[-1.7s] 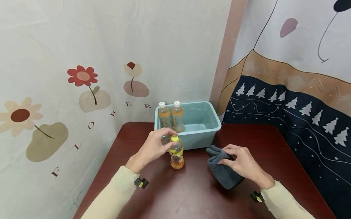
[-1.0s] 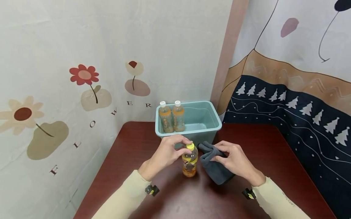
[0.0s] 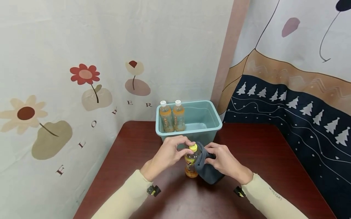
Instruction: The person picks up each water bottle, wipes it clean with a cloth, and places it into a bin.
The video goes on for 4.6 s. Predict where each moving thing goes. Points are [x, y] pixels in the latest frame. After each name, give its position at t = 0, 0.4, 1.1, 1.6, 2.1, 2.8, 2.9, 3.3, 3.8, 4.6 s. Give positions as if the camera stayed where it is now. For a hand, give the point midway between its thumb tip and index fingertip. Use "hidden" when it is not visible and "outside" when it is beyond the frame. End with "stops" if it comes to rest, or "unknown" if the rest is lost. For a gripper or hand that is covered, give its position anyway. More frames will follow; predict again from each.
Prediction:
dark gray cloth: [207, 166] [207, 175] [208, 175] [207, 163] [206, 163] [207, 173] [206, 177] [206, 179] [207, 178] [206, 162]
right hand: [197, 158] [196, 167] [196, 163] [193, 151] [192, 153] [196, 164] [196, 166] [197, 171] [195, 166] [193, 150]

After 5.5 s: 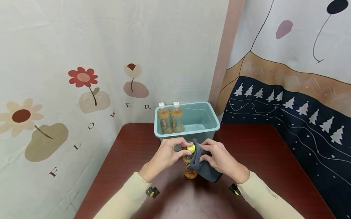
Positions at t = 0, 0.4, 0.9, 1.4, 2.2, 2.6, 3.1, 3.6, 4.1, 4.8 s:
dark gray cloth: [205, 163] [207, 171] [205, 179] [206, 178] [205, 163] [206, 163] [209, 157] [199, 161] [205, 165] [203, 179]
right hand: [193, 154] [195, 161] [195, 170] [194, 166] [192, 152] [194, 151] [198, 148] [188, 150] [194, 157] [192, 169]

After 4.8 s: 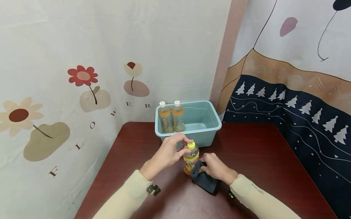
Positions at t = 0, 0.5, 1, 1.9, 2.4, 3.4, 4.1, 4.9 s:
dark gray cloth: [204, 178] [206, 174] [206, 160] [205, 161] [205, 176] [207, 171] [204, 160] [203, 161]
right hand: [193, 169] [193, 160] [193, 150] [193, 152] [193, 166] [194, 158] [191, 149] [190, 152]

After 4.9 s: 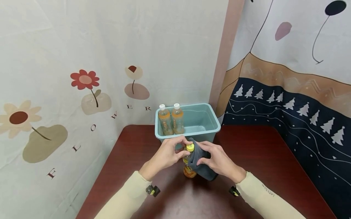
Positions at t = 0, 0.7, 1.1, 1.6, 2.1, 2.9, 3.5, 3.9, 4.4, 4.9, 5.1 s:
dark gray cloth: [201, 162] [204, 177] [205, 178] [206, 170] [203, 160] [210, 155] [204, 158] [206, 165] [206, 177] [207, 172] [209, 166]
right hand: [189, 154] [191, 168] [191, 168] [192, 158] [189, 150] [199, 145] [192, 149] [195, 157] [194, 168] [195, 161] [195, 156]

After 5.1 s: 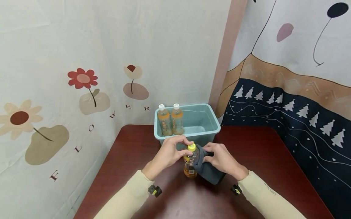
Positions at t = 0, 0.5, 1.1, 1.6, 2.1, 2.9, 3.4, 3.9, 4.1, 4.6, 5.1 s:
dark gray cloth: [208, 167] [205, 160] [206, 161] [206, 175] [206, 176] [208, 162] [203, 161] [208, 163] [209, 170] [206, 177] [209, 168]
right hand: [195, 157] [192, 150] [194, 153] [195, 168] [195, 169] [194, 152] [190, 149] [195, 156] [195, 162] [195, 170] [196, 158]

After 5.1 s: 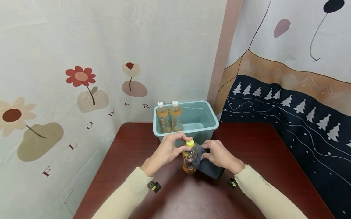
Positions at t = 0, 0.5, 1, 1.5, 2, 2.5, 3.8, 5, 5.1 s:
dark gray cloth: [207, 164] [207, 158] [209, 156] [210, 152] [200, 155] [205, 160] [207, 161] [206, 161] [207, 165]
right hand: [194, 155] [191, 147] [195, 147] [200, 144] [189, 147] [193, 153] [193, 152] [194, 154] [194, 156]

